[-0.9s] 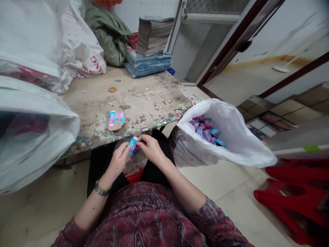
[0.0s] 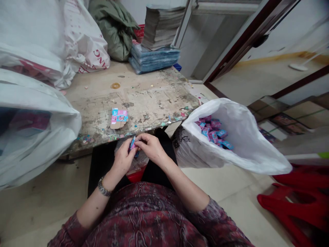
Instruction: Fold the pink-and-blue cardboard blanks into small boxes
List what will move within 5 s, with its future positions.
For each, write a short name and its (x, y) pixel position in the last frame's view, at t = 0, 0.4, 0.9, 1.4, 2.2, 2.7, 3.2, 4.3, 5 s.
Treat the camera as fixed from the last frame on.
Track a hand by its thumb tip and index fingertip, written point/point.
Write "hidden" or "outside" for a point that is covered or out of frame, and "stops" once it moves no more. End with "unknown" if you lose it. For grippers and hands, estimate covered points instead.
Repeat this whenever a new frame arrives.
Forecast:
pink-and-blue cardboard box blank: (133, 144) (132, 144) (135, 145) (134, 146) (133, 146) (131, 145) (129, 146) (130, 151) (132, 151)
left hand: (135, 146)/(136, 139) (131, 141)/(133, 140) (134, 145)/(135, 146) (134, 144)/(135, 144) (131, 142)/(134, 142) (130, 140)/(132, 137) (123, 139)/(128, 137) (129, 144)/(132, 145) (131, 147)/(132, 143)
right hand: (135, 142)/(134, 143) (137, 143)/(137, 140) (138, 143)/(141, 146) (139, 142)/(139, 146) (138, 144)/(139, 134) (135, 146)/(135, 134) (134, 148)/(131, 138) (137, 152)/(130, 144) (137, 146)/(138, 143)

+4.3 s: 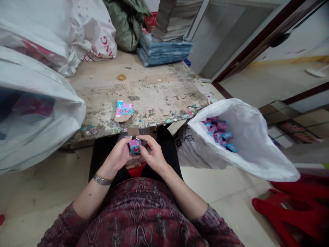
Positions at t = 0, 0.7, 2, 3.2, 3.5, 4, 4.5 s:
left hand: (133, 138)/(136, 139) (135, 141)/(136, 137) (140, 145)/(140, 139) (139, 144)/(140, 136) (139, 144)/(141, 136) (139, 141)/(140, 135) (136, 140)/(137, 134)
right hand: (141, 146)/(135, 138) (141, 141)/(142, 138) (140, 140)/(136, 138) (141, 142)/(134, 137) (141, 142)/(134, 139) (143, 140)/(139, 131) (144, 138)/(141, 134)

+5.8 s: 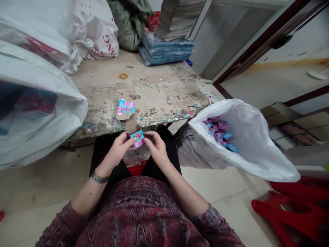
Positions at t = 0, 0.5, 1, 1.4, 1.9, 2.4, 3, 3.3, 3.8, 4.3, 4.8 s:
pink-and-blue cardboard box blank: (137, 139) (137, 137) (137, 140) (136, 144) (138, 146) (137, 148) (138, 147) (139, 147) (137, 148) (139, 145) (140, 146)
left hand: (138, 138)/(137, 134) (133, 132)/(135, 130) (132, 131)/(137, 129) (136, 141)/(138, 132) (137, 144)/(137, 129) (137, 142)/(139, 134) (142, 145)/(143, 135) (141, 145)/(142, 135) (141, 144)/(141, 134) (138, 137)/(139, 133) (141, 140)/(141, 134)
right hand: (143, 139)/(144, 135) (141, 136)/(142, 127) (143, 138)/(138, 132) (141, 138)/(141, 139) (144, 142)/(138, 137) (140, 140)/(134, 142) (142, 140)/(137, 137) (142, 140)/(138, 139) (141, 144)/(135, 140) (143, 142)/(139, 137) (146, 141)/(141, 136)

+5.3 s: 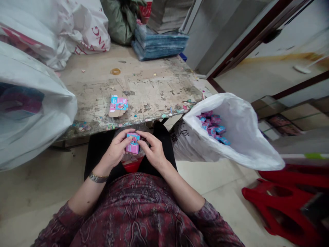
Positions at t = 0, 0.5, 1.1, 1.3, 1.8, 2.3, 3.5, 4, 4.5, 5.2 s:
pink-and-blue cardboard box blank: (119, 105) (119, 105) (119, 105) (119, 105) (119, 105) (117, 105) (113, 116) (119, 119) (122, 123) (124, 124)
left hand: (134, 137)/(134, 130) (136, 138)/(136, 134) (141, 143)/(141, 139) (140, 143)/(140, 139) (125, 138)/(126, 134) (91, 123)/(94, 120) (104, 115)/(113, 118) (116, 122)/(120, 121) (119, 125)/(124, 122) (123, 129)/(123, 118)
right hand: (138, 141)/(134, 133) (140, 142)/(135, 137) (223, 119)/(222, 112) (197, 121)/(192, 116) (134, 128)/(127, 126) (119, 119)/(114, 109) (113, 125)/(108, 124) (124, 120)/(119, 114) (125, 120)/(126, 121) (127, 123)/(127, 126)

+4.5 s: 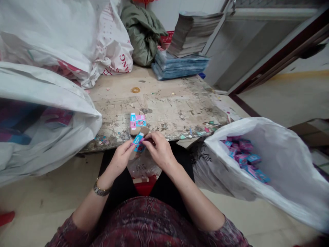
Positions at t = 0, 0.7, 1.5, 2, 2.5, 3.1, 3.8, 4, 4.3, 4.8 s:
pink-and-blue cardboard box blank: (139, 142) (141, 143) (141, 147) (142, 149) (140, 151) (141, 152) (140, 153) (142, 153) (145, 154) (142, 156)
left hand: (137, 145)/(141, 142) (140, 149)/(141, 137) (140, 146)/(142, 146) (142, 148)/(142, 147) (133, 140)/(143, 139) (136, 143)/(145, 141) (139, 150)/(140, 147) (141, 149)/(140, 148) (145, 154)/(146, 151) (143, 154)/(144, 150)
right hand: (143, 140)/(144, 141) (145, 143)/(144, 146) (144, 146)/(145, 148) (145, 147)/(144, 145) (143, 151)/(142, 141) (145, 153)/(143, 137) (143, 154)/(139, 142) (147, 149)/(141, 143) (148, 153)/(143, 142) (145, 155)/(137, 149)

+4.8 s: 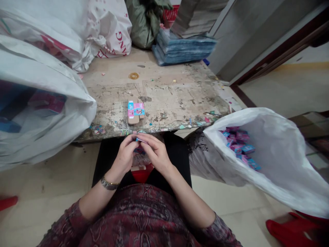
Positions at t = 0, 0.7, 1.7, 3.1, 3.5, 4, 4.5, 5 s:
pink-and-blue cardboard box blank: (140, 145) (143, 147) (143, 148) (144, 147) (145, 148) (145, 148) (150, 137) (141, 141)
left hand: (141, 143)/(141, 139) (146, 145)/(146, 138) (146, 146)/(146, 136) (146, 145)/(150, 140) (146, 144)/(150, 139) (146, 146)/(149, 140) (140, 143)/(137, 132) (143, 143)/(142, 138)
right hand: (143, 143)/(134, 138) (145, 141)/(141, 136) (147, 144)/(141, 136) (149, 144)/(143, 137) (148, 144)/(142, 136) (148, 144)/(142, 139) (156, 136)/(158, 131) (150, 142)/(150, 134)

